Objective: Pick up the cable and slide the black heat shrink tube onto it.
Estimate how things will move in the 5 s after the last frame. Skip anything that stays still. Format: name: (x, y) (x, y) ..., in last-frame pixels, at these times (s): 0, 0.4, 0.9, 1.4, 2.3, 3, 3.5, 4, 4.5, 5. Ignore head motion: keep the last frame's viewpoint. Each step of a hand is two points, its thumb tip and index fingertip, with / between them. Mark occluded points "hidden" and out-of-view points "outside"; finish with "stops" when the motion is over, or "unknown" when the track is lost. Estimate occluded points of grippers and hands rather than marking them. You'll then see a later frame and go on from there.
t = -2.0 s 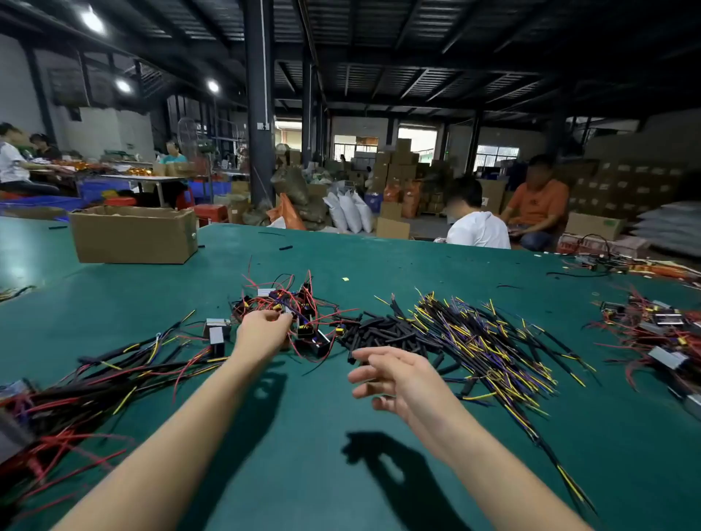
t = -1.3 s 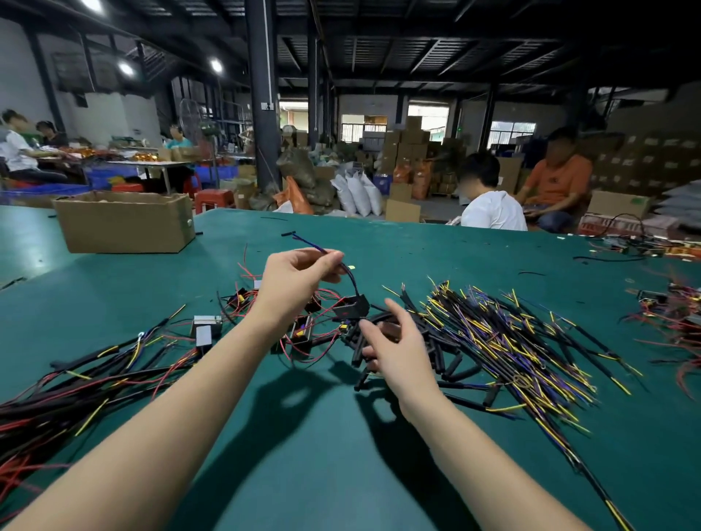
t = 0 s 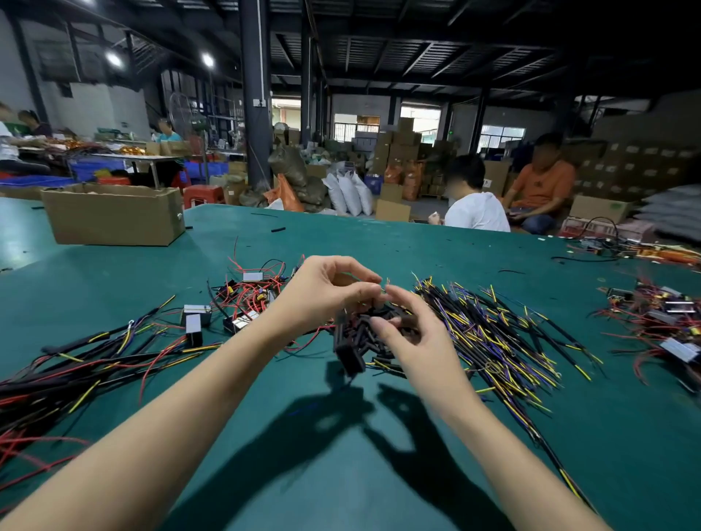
black module with red and blue wires: (349, 357) (358, 410) (367, 426) (362, 433) (371, 450) (360, 436) (371, 446) (354, 423) (358, 421) (351, 425)
left hand: (379, 291)/(379, 285) (391, 314)/(390, 318) (384, 342)/(389, 343) (387, 343)/(388, 341) (372, 353)/(373, 357) (362, 333)/(360, 343) (371, 342)/(371, 349) (374, 339)/(373, 342) (370, 328)/(365, 333) (366, 333)/(363, 335)
right hand: (370, 320)/(379, 291) (368, 331)/(361, 338) (392, 351)/(383, 359) (385, 355)/(379, 361) (381, 373)/(384, 386) (387, 362)/(385, 366) (393, 348)/(391, 343) (393, 347)/(396, 350) (396, 343)/(402, 360) (395, 354)/(389, 333)

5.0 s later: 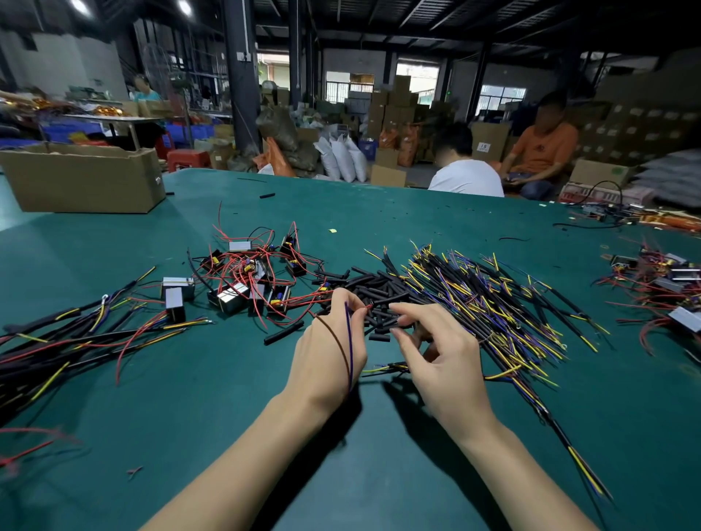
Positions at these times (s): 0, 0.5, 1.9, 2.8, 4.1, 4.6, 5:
black module with red and blue wires: (348, 405) (343, 401) (333, 414) (335, 420) (350, 413) (338, 417) (333, 417)
left hand: (364, 307)/(361, 310) (361, 311)/(357, 312) (384, 333)/(386, 333) (384, 331)/(387, 326) (382, 328)/(383, 325) (370, 320)/(367, 325) (367, 315)/(365, 323)
right hand: (395, 330)/(390, 308) (387, 330)/(389, 322) (389, 331)/(386, 335) (398, 332)/(392, 325) (389, 335)/(387, 346) (384, 319)/(378, 314) (386, 307)/(382, 308)

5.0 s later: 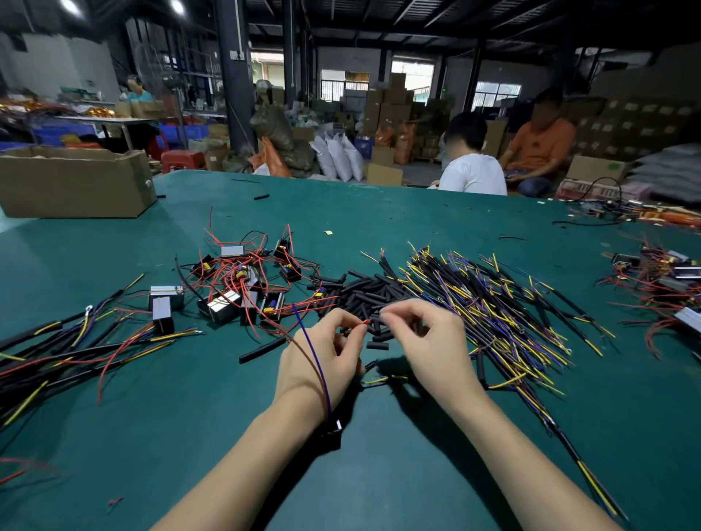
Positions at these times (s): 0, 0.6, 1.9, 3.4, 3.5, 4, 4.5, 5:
black module with red and blue wires: (330, 434) (328, 422) (322, 425) (319, 418) (319, 417) (323, 429) stops
black heat shrink tube: hidden hidden hidden hidden (384, 328) (417, 299) (408, 308) (382, 326)
left hand: (364, 324)/(362, 332) (339, 308)/(340, 313) (348, 312)/(353, 320) (339, 314)/(345, 316) (340, 313)/(345, 314) (371, 328)/(375, 329) (377, 332)/(381, 335) (388, 356)/(367, 326)
right hand: (384, 315)/(379, 316) (370, 335)/(367, 326) (400, 308)/(400, 308) (389, 331)/(387, 325) (387, 328)/(388, 324) (403, 297)/(406, 302) (403, 299)/(411, 309) (365, 330)/(380, 339)

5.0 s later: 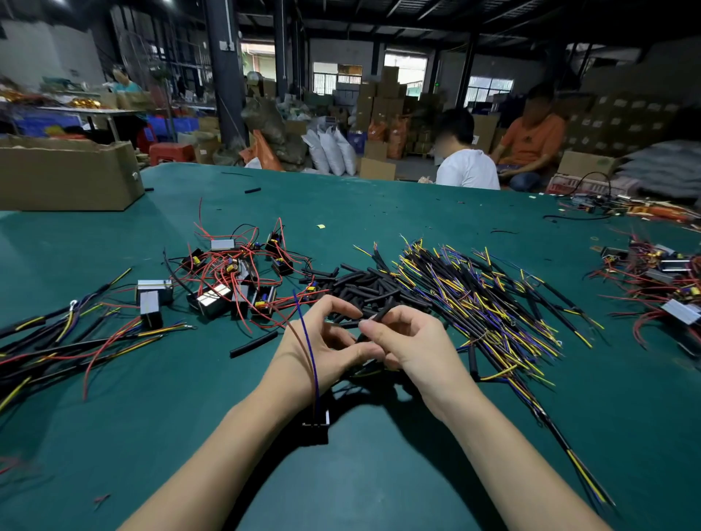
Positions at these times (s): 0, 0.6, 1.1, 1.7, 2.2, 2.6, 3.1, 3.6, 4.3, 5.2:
black module with red and blue wires: (315, 426) (310, 432) (310, 440) (316, 434) (309, 428) (318, 422) (317, 424) (317, 429) (316, 434) (331, 414)
black heat shrink tube: (376, 319) (366, 331) (362, 339) (356, 337) (346, 332) (344, 328) (347, 330) (346, 330) (343, 335) (350, 332)
black heat shrink tube: hidden hidden hidden hidden hidden (414, 300) (414, 302) (390, 315) (362, 338) (369, 342)
left hand: (381, 349)/(360, 319) (358, 342)/(352, 347) (370, 337)/(360, 346) (381, 342)/(374, 349) (369, 337)/(366, 344) (364, 332)/(365, 337) (368, 334)/(365, 341) (376, 337)/(353, 328) (362, 354)/(344, 334) (355, 357)/(343, 356)
right hand: (358, 323)/(373, 332) (381, 326)/(377, 318) (375, 325)/(374, 332) (402, 295)/(398, 297) (386, 302)/(384, 301) (411, 299)/(406, 299) (407, 297)/(419, 303) (379, 315)/(391, 319) (355, 339)/(357, 346) (390, 311)/(386, 317)

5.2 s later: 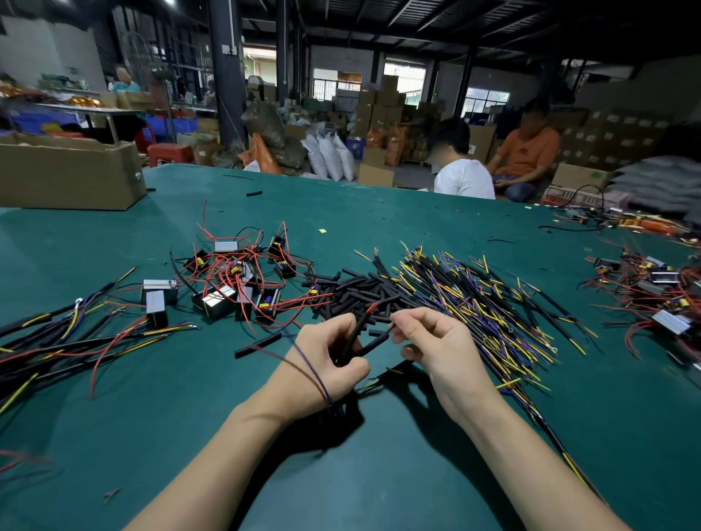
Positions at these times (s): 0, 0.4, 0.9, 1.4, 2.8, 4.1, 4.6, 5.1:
black module with red and blue wires: (335, 414) (334, 432) (339, 423) (351, 417) (347, 413) (339, 417) (344, 423) (345, 422)
black heat shrink tube: (355, 334) (352, 334) (354, 330) (354, 341) hidden (338, 325) (348, 331) (355, 328)
black heat shrink tube: (372, 345) (371, 345) (375, 339) (374, 345) hidden (346, 326) (357, 332) hidden
black cable with yellow and purple wires: hidden hidden hidden hidden (454, 304) (418, 350) (430, 348) (424, 354)
left hand: (360, 359)/(348, 357) (380, 337)/(379, 338) (375, 325)/(384, 321) (357, 317)/(366, 323) (359, 309)/(369, 317) (370, 321)/(370, 324) (377, 334)/(377, 339) (374, 323)/(378, 321)
right hand: (393, 315)/(390, 320) (386, 318)/(384, 325) (393, 316)/(389, 322) (396, 309)/(392, 317) (439, 293)/(432, 292) (376, 333)/(376, 336) (402, 313)/(401, 319) (390, 327)/(388, 330)

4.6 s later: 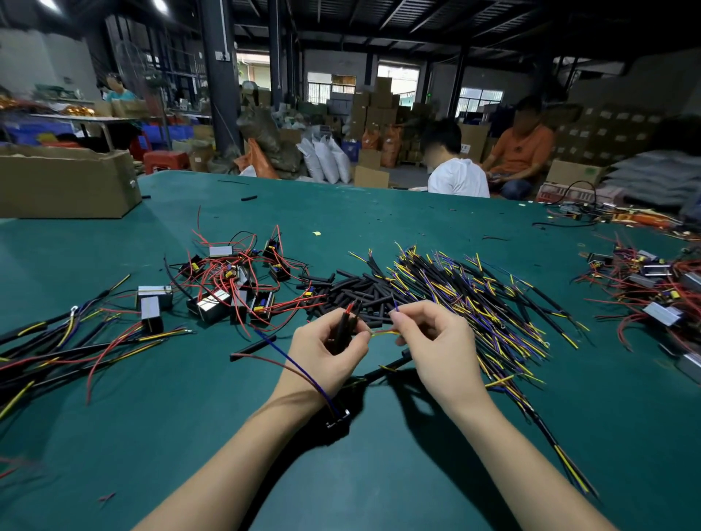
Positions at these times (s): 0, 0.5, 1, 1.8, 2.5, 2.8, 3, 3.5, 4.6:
black module with red and blue wires: (337, 422) (339, 421) (337, 425) (335, 419) (331, 414) (330, 411) (330, 411) (329, 408) (328, 401)
black heat shrink tube: (341, 331) (347, 328) (349, 330) (332, 326) (322, 324) (321, 321) (323, 320) (322, 320) (312, 317)
black heat shrink tube: (349, 332) hidden hidden (340, 327) (328, 324) (328, 321) (329, 321) (328, 320) (319, 317)
black cable with yellow and purple wires: (422, 346) (416, 352) (414, 355) (410, 353) (424, 317) (467, 292) (525, 243) hidden hidden
black cable with yellow and purple wires: hidden hidden hidden hidden hidden hidden hidden (463, 336) (405, 347)
left hand: (369, 333)/(369, 339) (366, 322)/(370, 320) (366, 327)/(369, 333) (363, 323)/(365, 334) (347, 309)/(363, 322) (347, 306)/(365, 319) (347, 306)/(364, 319) (345, 306)/(363, 321) (343, 306)/(351, 304)
right hand: (393, 312)/(392, 318) (382, 326)/(380, 329) (388, 318)/(384, 319) (381, 324)/(376, 320) (435, 309)/(428, 305) (469, 287)/(467, 289) (510, 251)/(497, 258) (440, 322)/(440, 320) (395, 347)/(395, 344)

